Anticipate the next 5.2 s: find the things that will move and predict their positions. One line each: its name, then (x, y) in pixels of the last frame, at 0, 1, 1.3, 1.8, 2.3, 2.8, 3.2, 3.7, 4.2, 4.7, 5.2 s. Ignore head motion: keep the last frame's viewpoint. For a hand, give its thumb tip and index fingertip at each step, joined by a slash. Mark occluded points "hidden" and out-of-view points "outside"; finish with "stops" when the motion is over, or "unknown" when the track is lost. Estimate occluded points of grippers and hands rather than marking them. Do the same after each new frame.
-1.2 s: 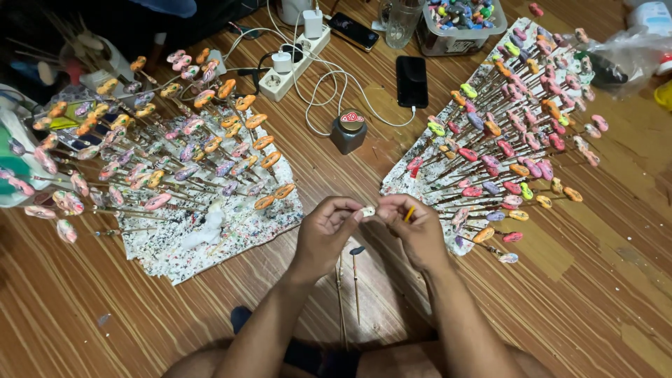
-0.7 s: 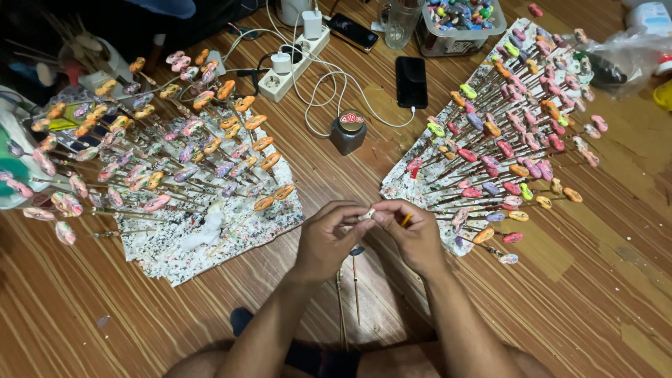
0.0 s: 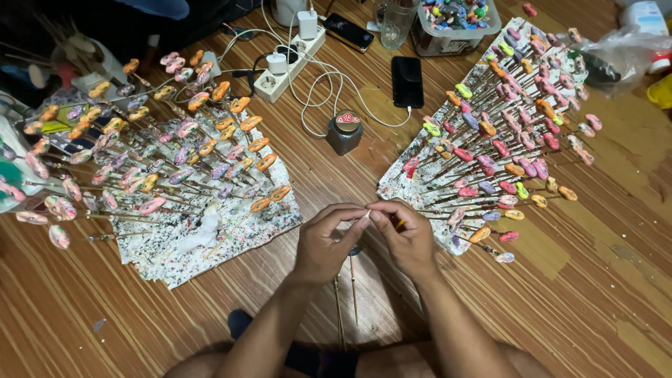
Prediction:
small white piece: (366, 213) (352, 217) (346, 231) hidden hidden hidden hidden hidden hidden hidden hidden
thin yellow hand tool: (399, 224) (384, 216) (413, 208) (405, 199) (391, 203) (370, 209) (368, 211) (363, 218) (364, 219) (362, 223) (345, 229)
bright pink lure on a stick: (411, 164) (411, 164) (411, 164) (408, 168) (352, 204) (358, 207) (360, 212) (355, 217) (354, 213) (353, 218) (343, 225)
left hand: (368, 223)/(367, 216) (346, 222)/(344, 215) (348, 234)/(349, 226) (339, 228)/(342, 222) (359, 215)/(355, 201) (364, 215)/(358, 194) (368, 223)/(362, 200) (363, 226)/(357, 208) (358, 223)/(361, 205) (353, 224)/(359, 205) (333, 232)/(348, 214)
right hand: (368, 216)/(366, 208) (363, 220)/(363, 209) (396, 202)/(405, 188) (402, 186)/(412, 161) (360, 217)/(360, 192) (381, 216)/(376, 209) (376, 217)/(371, 212) (372, 219)/(364, 217) (370, 229)/(360, 212) (368, 230)/(365, 225) (356, 238)/(353, 233)

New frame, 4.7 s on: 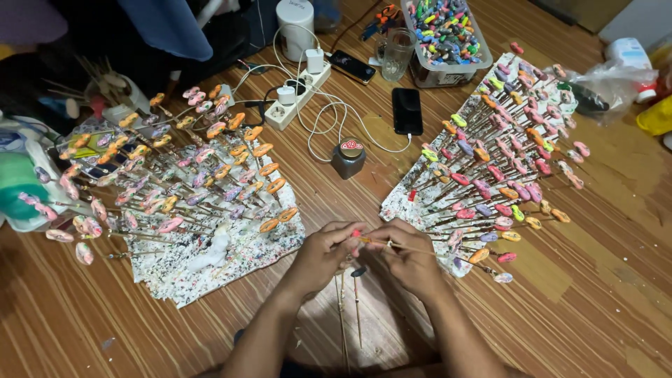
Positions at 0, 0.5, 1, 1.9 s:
thin yellow hand tool: (365, 239) (349, 245) (365, 253) (371, 243)
left hand: (356, 240)/(362, 222) (337, 247)/(352, 230) (352, 252)/(367, 238) (364, 241)/(368, 233)
right hand: (371, 246)/(368, 241) (359, 253)/(357, 249) (376, 259)/(366, 257) (361, 254)/(368, 248)

